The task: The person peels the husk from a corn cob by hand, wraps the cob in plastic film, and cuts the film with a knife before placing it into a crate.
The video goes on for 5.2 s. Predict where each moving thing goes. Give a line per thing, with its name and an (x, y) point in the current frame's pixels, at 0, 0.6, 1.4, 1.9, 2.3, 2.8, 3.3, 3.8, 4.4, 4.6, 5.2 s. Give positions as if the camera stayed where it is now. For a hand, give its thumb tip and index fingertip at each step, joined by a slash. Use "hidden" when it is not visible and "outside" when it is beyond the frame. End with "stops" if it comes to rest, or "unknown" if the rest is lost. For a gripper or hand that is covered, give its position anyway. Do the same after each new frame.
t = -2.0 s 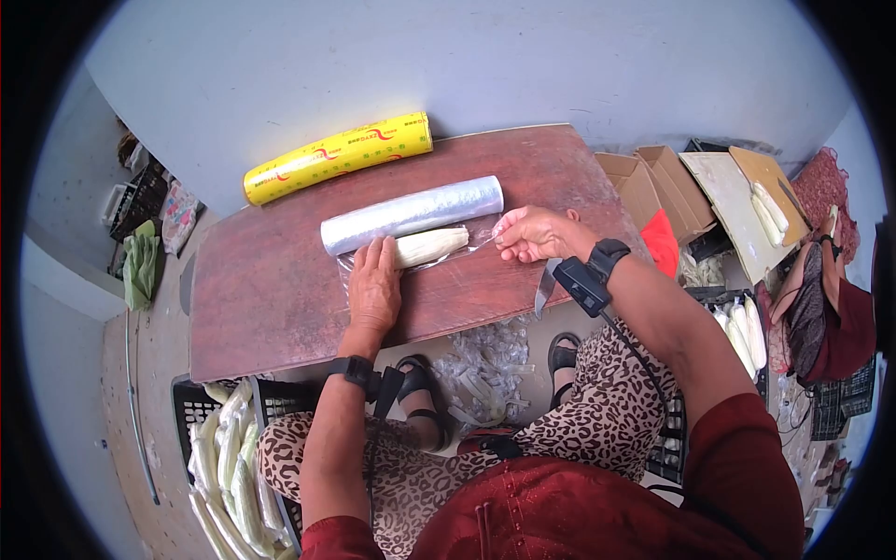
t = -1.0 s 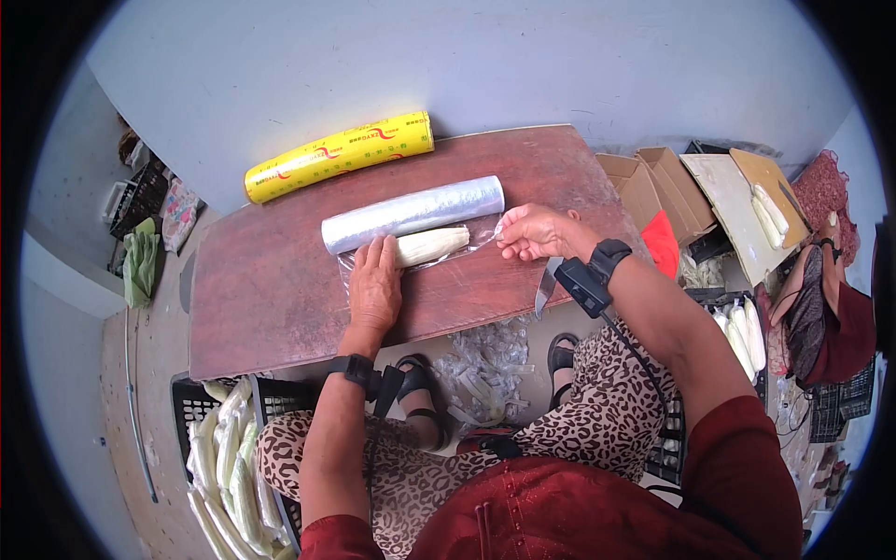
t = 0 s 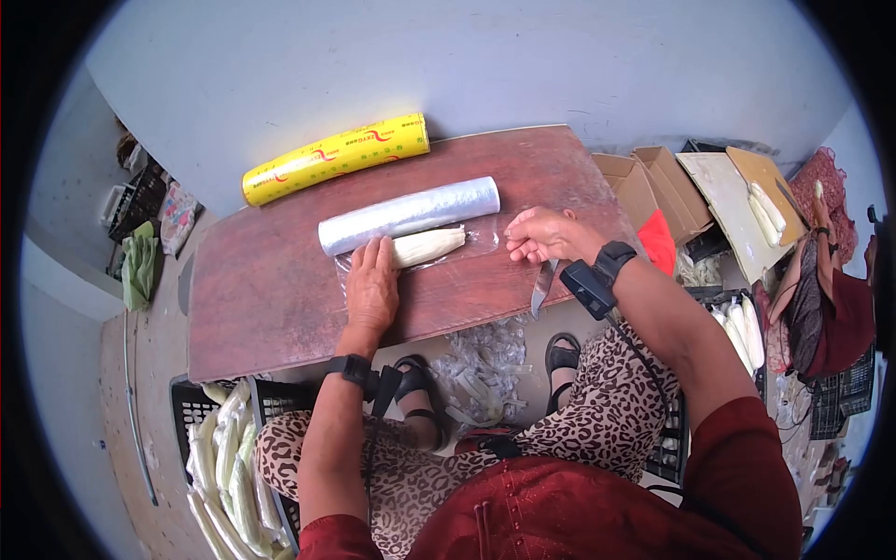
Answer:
right hand: (506, 235)/(509, 237) (493, 240)/(498, 243) (513, 250)/(515, 247) (498, 232)/(507, 239) (499, 239)/(503, 239) (513, 251)/(516, 251) (505, 206)/(509, 206) (440, 272)/(419, 245) (432, 274)/(418, 249) (430, 274)/(414, 246) (423, 260)/(413, 240)

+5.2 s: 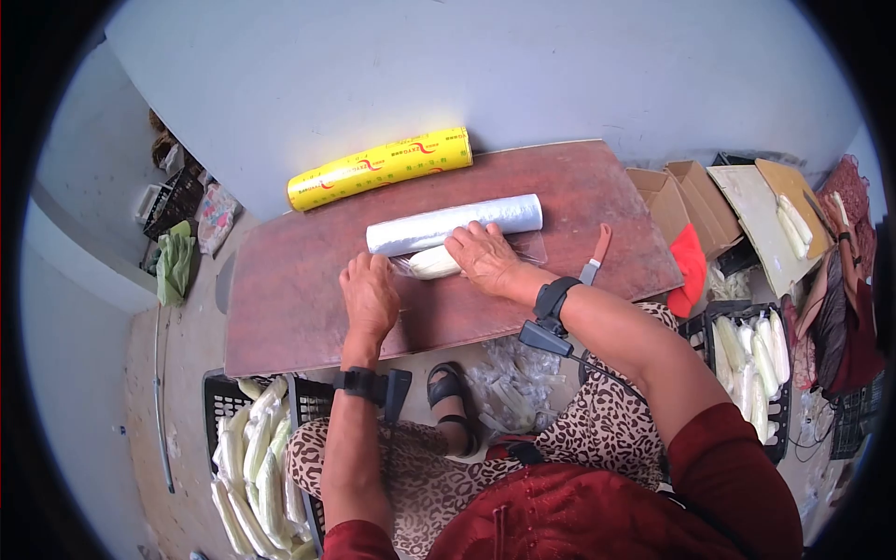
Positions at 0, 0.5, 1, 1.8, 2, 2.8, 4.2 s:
peeled white corn cob: (448, 260) (452, 277) (455, 291) (458, 295) (460, 298) (468, 284) (458, 279)
clear plastic film roll: (454, 223) (454, 223) (454, 223) (454, 223) (454, 223) (458, 240) (453, 240)
left hand: (386, 271)/(386, 270) (383, 294)/(379, 292) (372, 304)/(368, 302) (449, 314)/(443, 279) (449, 310)/(449, 277) (449, 304)/(446, 276) (412, 275)/(405, 283)
right hand: (464, 270)/(454, 250) (468, 278)/(458, 265) (471, 294)/(461, 279) (472, 294)/(461, 281) (472, 295)/(462, 281) (467, 238)/(455, 234) (474, 279)/(465, 267)

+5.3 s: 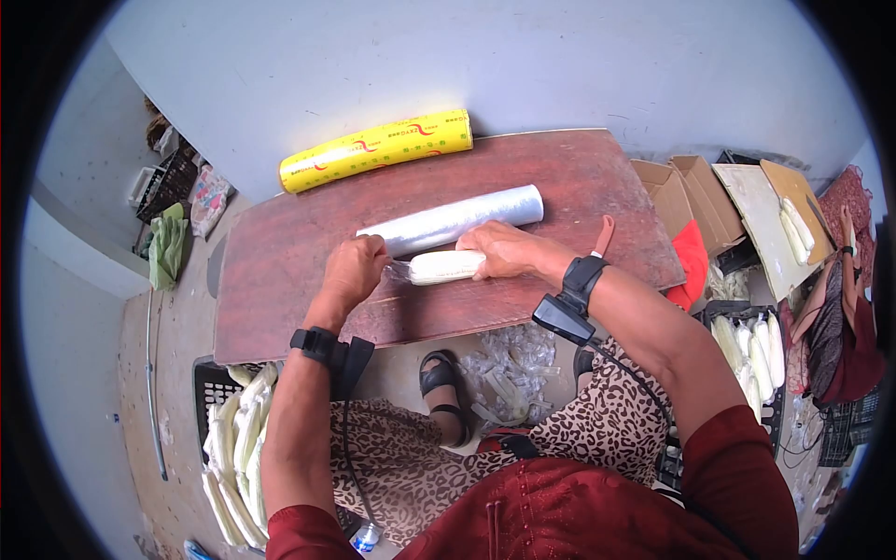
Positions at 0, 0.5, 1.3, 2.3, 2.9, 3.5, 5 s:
peeled white corn cob: (456, 266) (458, 273) (469, 270) (465, 270) (464, 270) (465, 271) (467, 282)
left hand: (385, 258)/(378, 257) (342, 247)/(339, 243) (465, 295)/(459, 255) (460, 292)/(455, 259) (461, 293)/(456, 259) (460, 293)/(456, 261) (457, 303)/(453, 268)
right hand: (479, 276)/(465, 257) (481, 283)/(466, 264) (479, 269)/(464, 258) (525, 260)/(528, 253) (529, 242)/(535, 243) (505, 240)/(507, 228) (473, 248)/(464, 250)

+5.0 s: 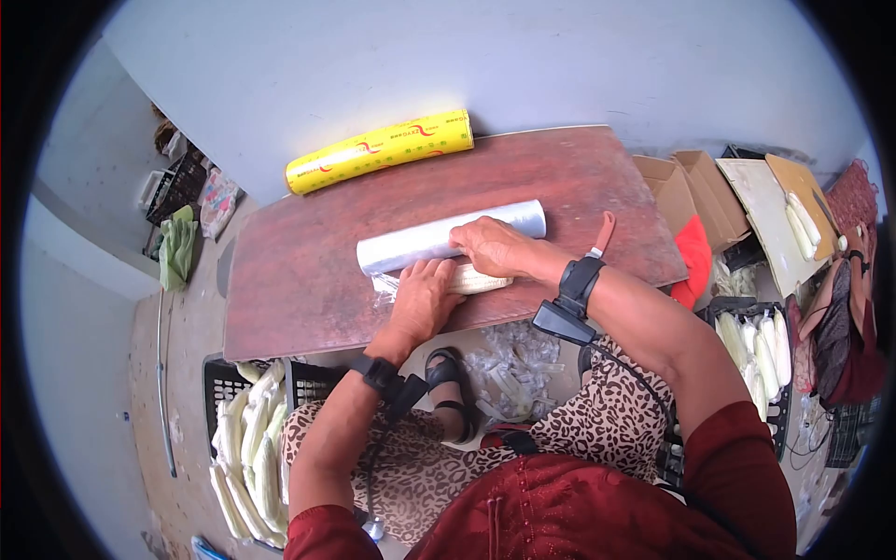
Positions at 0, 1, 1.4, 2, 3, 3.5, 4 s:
clear plastic film roll: (449, 235) (440, 205) (445, 213) (445, 213) (448, 225) (463, 214) (466, 214)
left hand: (457, 299)/(453, 265) (457, 287)/(448, 261) (456, 284)/(447, 267) (380, 255)/(372, 255) (470, 300)/(451, 270) (468, 301)/(452, 270) (470, 310)/(457, 274)
right hand: (472, 245)/(463, 247) (456, 235)/(450, 214) (472, 290)/(460, 263) (469, 283)/(462, 262) (483, 237)/(472, 202) (505, 215)/(513, 192) (506, 227)/(507, 195)

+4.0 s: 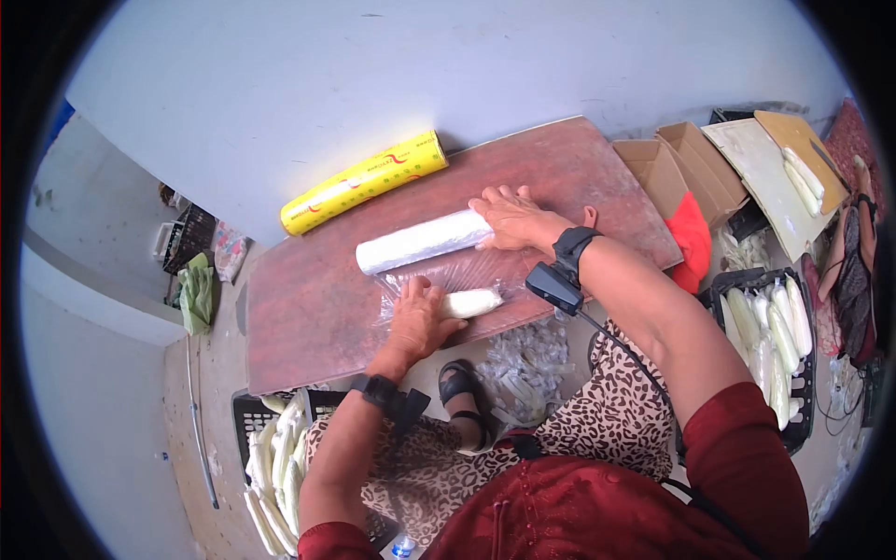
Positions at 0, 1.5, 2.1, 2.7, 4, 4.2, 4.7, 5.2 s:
knife with reddish handle: (589, 221) (589, 221) (589, 221) (589, 221) (587, 238) (563, 221) (454, 261) (426, 280)
left hand: (458, 326)/(441, 294) (412, 334)/(402, 309) (440, 323)/(430, 294) (445, 324)/(434, 288) (439, 325)/(424, 286) (438, 323)/(422, 285) (436, 328)/(421, 289) (432, 329)/(422, 290)
right hand: (482, 242)/(480, 210) (483, 314)/(478, 290) (484, 314)/(479, 291) (524, 284)/(520, 268) (597, 236)/(586, 231) (576, 228)/(567, 219) (471, 261)/(465, 255) (443, 275)/(439, 274)

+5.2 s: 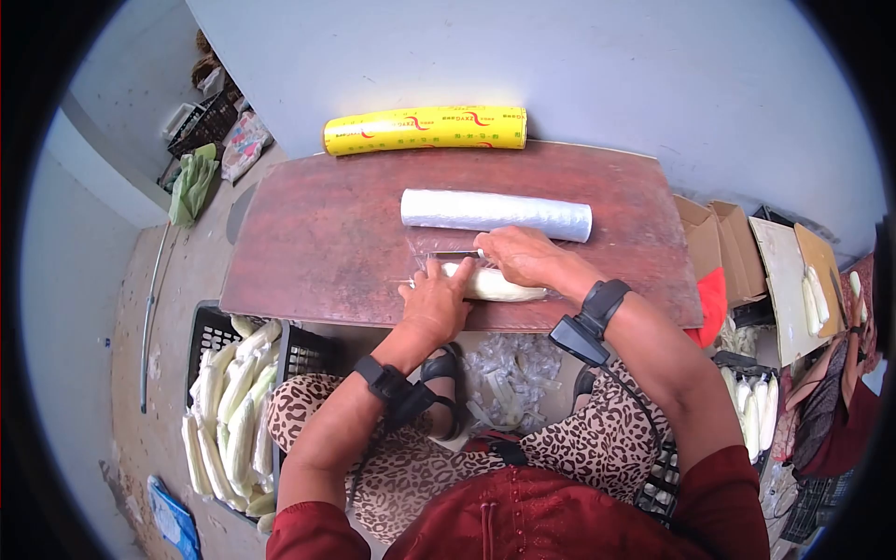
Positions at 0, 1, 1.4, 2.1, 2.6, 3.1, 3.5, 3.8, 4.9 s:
knife with reddish handle: (479, 253) (468, 252) (499, 255) (658, 283) (583, 249) (501, 258) (494, 258) stops
left hand: (464, 307)/(468, 263) (465, 305)/(466, 260) (464, 304)/(465, 261) (461, 304)/(466, 256) (488, 303)/(493, 265) (490, 305)/(490, 267) (491, 303)/(491, 271) (490, 307)/(487, 272) (478, 313)/(484, 276)
right hand: (498, 255)/(491, 252) (488, 255)/(480, 253) (518, 256)/(508, 252) (664, 287)/(654, 276) (595, 253)/(590, 239) (513, 257)/(513, 253) (508, 257)/(506, 258) (505, 260)/(507, 264) (462, 258)/(438, 212)

